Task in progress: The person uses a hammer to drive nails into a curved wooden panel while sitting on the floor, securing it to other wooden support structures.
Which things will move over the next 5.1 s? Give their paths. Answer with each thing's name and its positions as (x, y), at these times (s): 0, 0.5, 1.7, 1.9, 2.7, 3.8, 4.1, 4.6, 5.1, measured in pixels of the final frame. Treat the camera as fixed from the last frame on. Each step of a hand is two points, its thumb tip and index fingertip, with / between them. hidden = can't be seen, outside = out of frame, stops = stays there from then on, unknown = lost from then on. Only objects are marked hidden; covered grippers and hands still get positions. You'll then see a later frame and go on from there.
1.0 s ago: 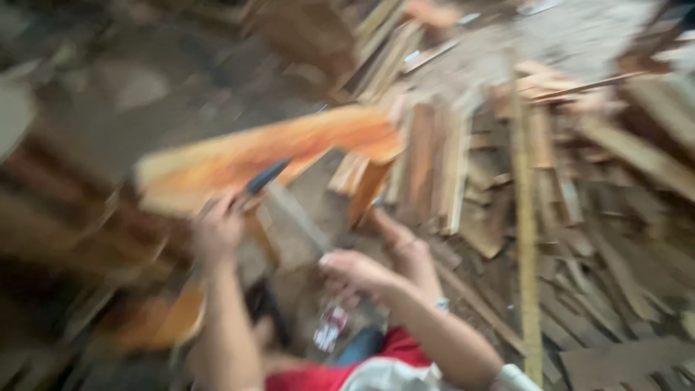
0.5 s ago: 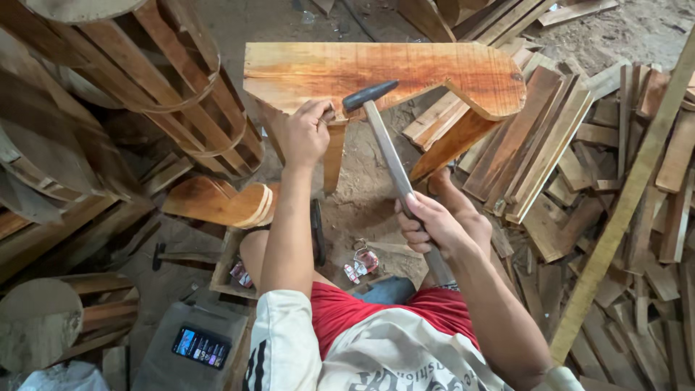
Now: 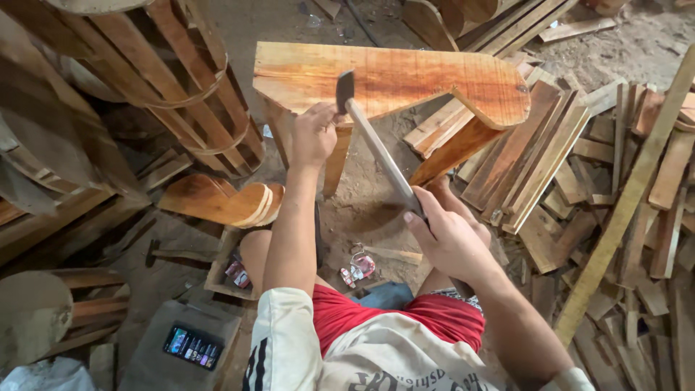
hammer with long grey handle: (386, 163) (391, 154) (566, 126) (528, 131) (429, 144) (443, 17) (434, 38) (450, 27) (463, 97)
curved wooden panel with legs: (391, 80) (388, 84) (384, 88) (385, 89) (379, 97) (369, 81) (378, 81) (376, 80) (374, 75)
left hand: (332, 119)/(343, 107) (335, 119)/(340, 108) (311, 110)/(312, 111) (311, 110)/(314, 113) (315, 113)/(315, 115) (286, 105)/(282, 101) (288, 73)/(288, 80) (283, 79)/(286, 83) (287, 83)/(286, 90)
right hand: (413, 220)/(418, 189) (412, 217)/(420, 186) (502, 228)/(512, 194) (419, 218)/(421, 202) (437, 228)/(438, 216) (442, 47)/(455, 49) (445, 78)/(452, 73) (462, 79)/(472, 71) (473, 127)/(487, 106)

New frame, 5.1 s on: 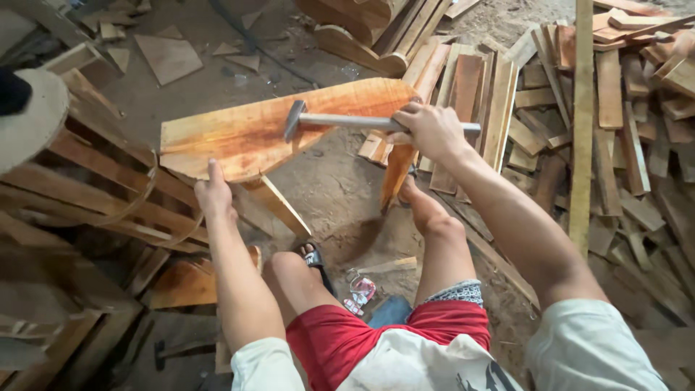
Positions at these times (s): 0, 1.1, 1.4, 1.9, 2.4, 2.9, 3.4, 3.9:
curved wooden panel with legs: (285, 125) (261, 181) (252, 202) (269, 159) (278, 115) (277, 129) stops
narrow wooden slat: hidden (486, 141) (483, 135) (499, 196) (525, 215) (540, 178) (393, 205) (387, 201)
left hand: (212, 159)/(216, 162) (198, 187)/(194, 185) (189, 197)/(185, 194) (196, 188)/(189, 184) (201, 151)/(191, 145) (207, 161)/(201, 155) (202, 158)/(197, 153) (198, 162)/(190, 154)
right hand: (388, 142)/(394, 117) (462, 188)/(478, 185) (461, 190)/(475, 179) (528, 246)/(527, 241) (537, 233)/(552, 218) (651, 182)/(630, 160) (413, 176)/(411, 170) (396, 177)/(425, 126)

